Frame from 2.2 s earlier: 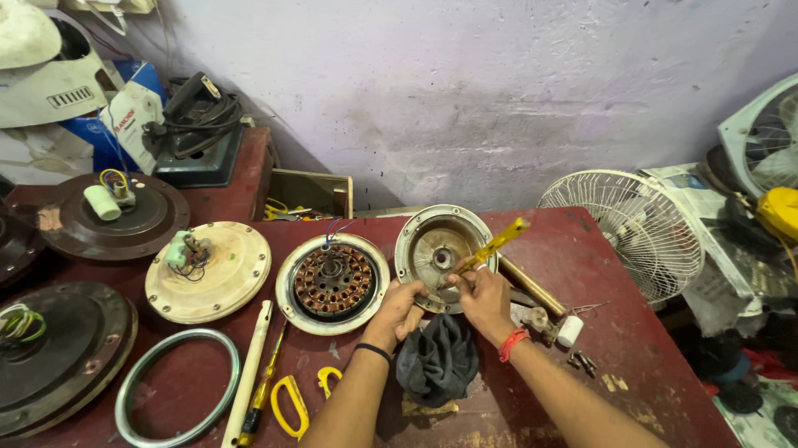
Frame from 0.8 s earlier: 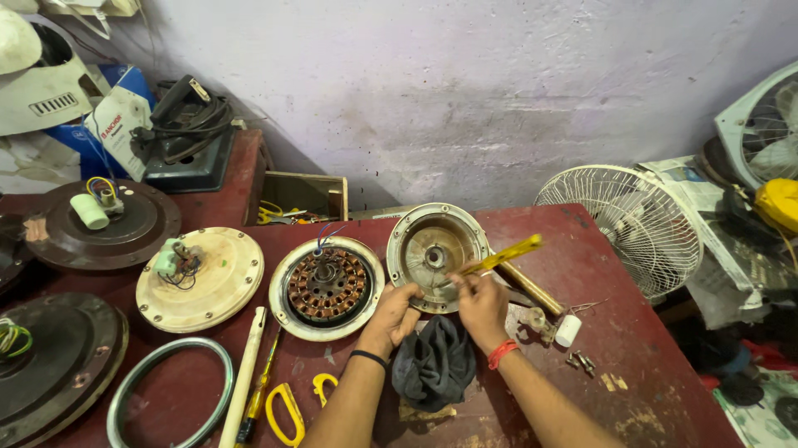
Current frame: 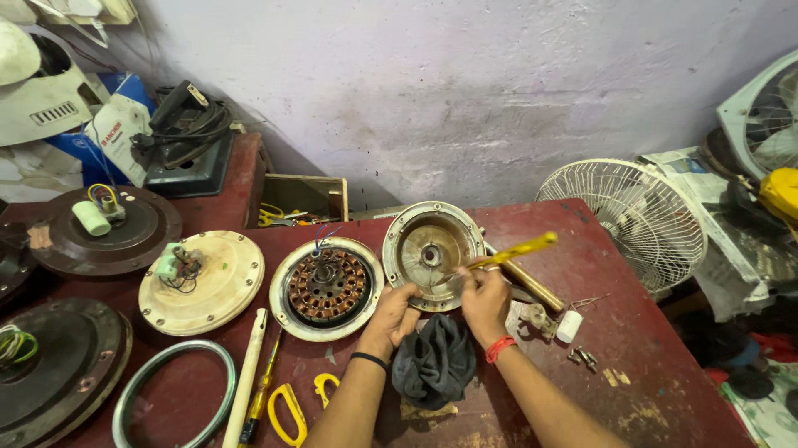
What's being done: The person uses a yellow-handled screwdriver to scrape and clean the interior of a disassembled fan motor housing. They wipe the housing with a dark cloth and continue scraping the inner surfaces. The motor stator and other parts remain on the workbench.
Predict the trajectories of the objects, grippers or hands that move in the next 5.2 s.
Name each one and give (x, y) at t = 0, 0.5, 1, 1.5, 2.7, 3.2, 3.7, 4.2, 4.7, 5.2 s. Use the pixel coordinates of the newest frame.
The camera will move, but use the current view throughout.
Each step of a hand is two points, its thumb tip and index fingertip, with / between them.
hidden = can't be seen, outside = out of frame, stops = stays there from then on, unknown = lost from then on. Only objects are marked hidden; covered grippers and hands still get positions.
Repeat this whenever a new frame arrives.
round metal fan motor housing: (433, 255) (433, 254) (432, 254) (430, 255) (428, 254) (430, 253) (429, 254) (428, 256) (418, 244) (444, 214)
yellow-handled screwdriver: (496, 259) (490, 258) (486, 259) (491, 258) (494, 256) (500, 258) (497, 257) (496, 256) (480, 275) (506, 258)
left hand: (419, 286)/(425, 284) (417, 288)/(422, 283) (415, 290)/(421, 284) (415, 291)/(421, 282) (413, 290)/(417, 279) (418, 289)/(423, 278) (417, 289)/(423, 277) (415, 288)/(422, 283) (413, 278)/(415, 263) (418, 229)/(431, 222)
right hand: (460, 268)/(468, 273) (453, 271)/(461, 267) (450, 274)/(459, 267) (455, 272)/(465, 271) (457, 268)/(470, 270) (463, 266)/(475, 272) (461, 271)/(474, 274) (461, 266)/(473, 266) (442, 274)/(453, 275) (460, 247)/(472, 245)

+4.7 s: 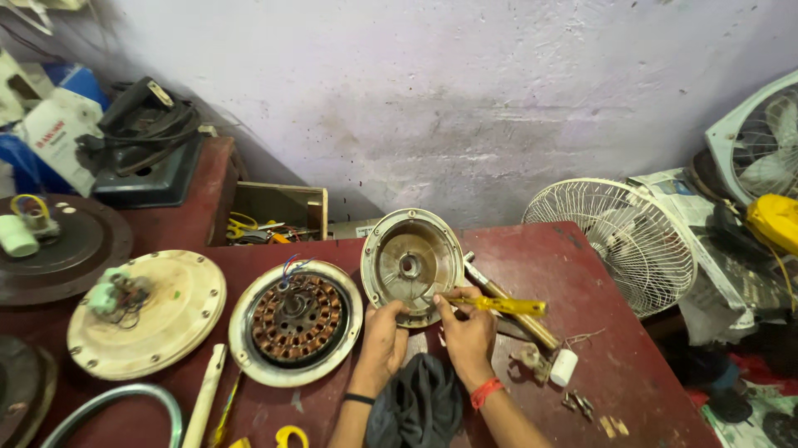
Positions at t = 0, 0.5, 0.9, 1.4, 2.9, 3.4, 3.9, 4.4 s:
round metal fan motor housing: (411, 266) (440, 234) (435, 220) (431, 227) (424, 239) (423, 246) (418, 244) (416, 243)
yellow-handled screwdriver: (481, 302) (510, 285) (511, 252) (503, 253) (499, 248) (474, 266) (489, 257) (478, 262)
left hand: (405, 305)/(408, 288) (410, 251)/(426, 242) (412, 237)/(430, 227) (416, 252)/(426, 243) (404, 256)/(414, 248) (394, 261)/(408, 250) stops
right hand: (438, 300)/(450, 302) (459, 272)/(471, 269) (459, 250)/(467, 245) (454, 254)/(462, 250) (457, 258)/(463, 258) (433, 275)/(444, 276) (442, 262)/(452, 264) (434, 269)/(443, 270)

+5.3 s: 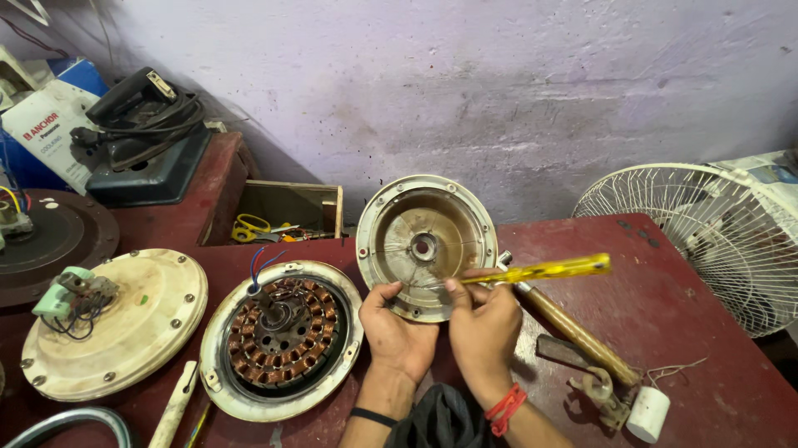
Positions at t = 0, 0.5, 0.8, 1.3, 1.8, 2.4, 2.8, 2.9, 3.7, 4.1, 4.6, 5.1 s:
round metal fan motor housing: (426, 248) (427, 250) (424, 249) (429, 213) (418, 240) (418, 250) (420, 249) (421, 249) (419, 250) (433, 251) stops
yellow-handled screwdriver: (514, 275) (505, 280) (505, 276) (515, 232) (513, 263) (517, 279) (503, 282) (504, 282) (492, 285) (492, 244) (487, 239) (476, 239)
left hand: (395, 283)/(413, 259) (396, 284)/(414, 261) (393, 285)/(411, 261) (398, 248)/(415, 224) (391, 278)/(408, 253) (390, 292)/(410, 266) (393, 289)/(410, 269) (393, 290)/(409, 267) (392, 289)/(411, 269) stops
right hand: (452, 281)/(466, 287) (441, 282)/(457, 278) (441, 281)/(457, 276) (451, 245)/(470, 237) (446, 272)/(465, 268) (453, 285)/(463, 296) (440, 284)/(457, 291) (441, 282)/(460, 289) (429, 288)/(446, 286) (438, 268)/(452, 260) (436, 270)/(448, 258) (433, 276)/(446, 265)

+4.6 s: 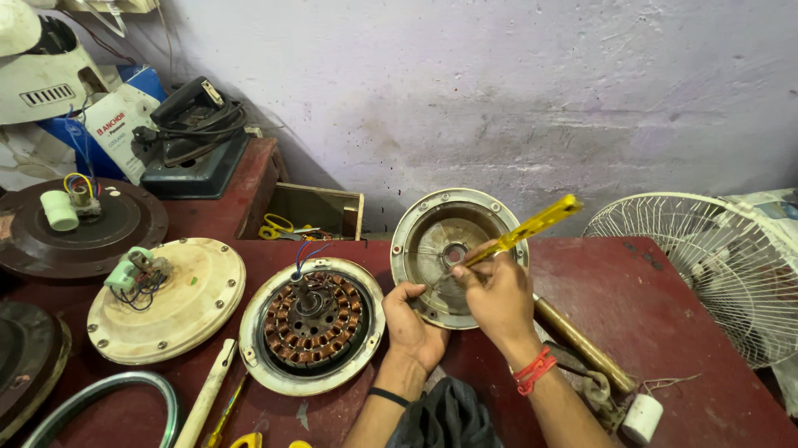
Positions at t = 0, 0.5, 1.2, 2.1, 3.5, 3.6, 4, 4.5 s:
round metal fan motor housing: (459, 255) (455, 254) (446, 251) (445, 252) (435, 247) stops
yellow-handled screwdriver: (504, 243) (493, 243) (493, 252) (503, 263) (538, 290) (532, 294) (525, 274) (507, 270)
left hand: (420, 284)/(442, 265) (419, 282)/(438, 266) (414, 281)/(432, 266) (414, 281)/(431, 266) (412, 280)/(428, 263) (413, 280)/(427, 264) stops
right hand: (456, 267)/(468, 257) (453, 273)/(466, 264) (448, 273)/(464, 274) (452, 276)/(468, 275) (481, 265)/(491, 265) (475, 267)/(483, 267) (469, 265)/(473, 276) (448, 265)/(455, 283)

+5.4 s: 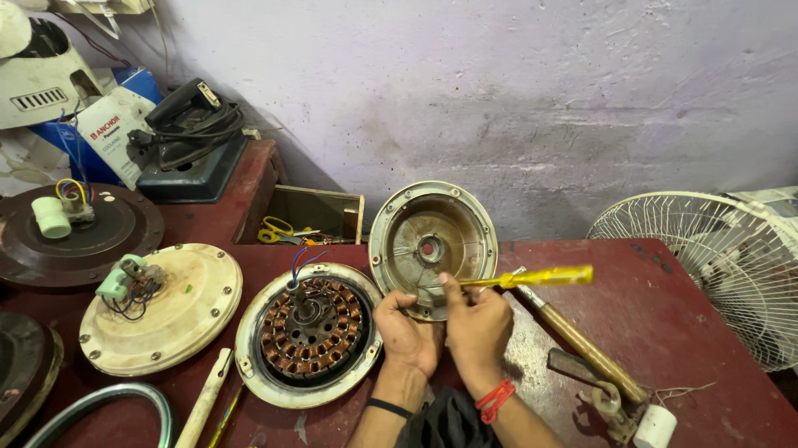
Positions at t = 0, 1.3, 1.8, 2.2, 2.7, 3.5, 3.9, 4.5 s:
yellow-handled screwdriver: (506, 281) (507, 283) (473, 335) (475, 335) (471, 335) (478, 331) (500, 326) (503, 327)
right hand: (444, 273)/(456, 293) (455, 274)/(467, 285) (446, 293)/(451, 293) (448, 292)/(451, 294) (445, 289)/(451, 292) (448, 289)/(455, 292) (456, 291)/(461, 288) (455, 289)/(464, 282)

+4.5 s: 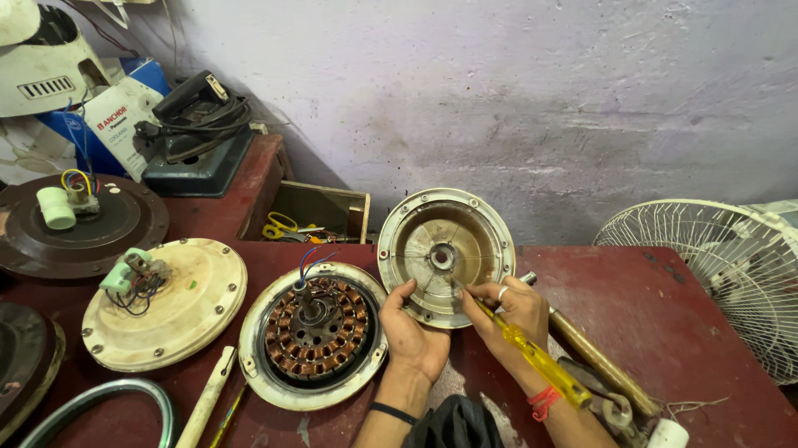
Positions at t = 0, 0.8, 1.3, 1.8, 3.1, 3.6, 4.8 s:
yellow-handled screwdriver: (512, 335) (521, 334) (517, 331) (519, 335) (494, 334) stops
left hand: (409, 282)/(427, 265) (410, 280)/(431, 265) (415, 283)/(436, 270) (414, 284)/(432, 267) (424, 292)/(438, 278) stops

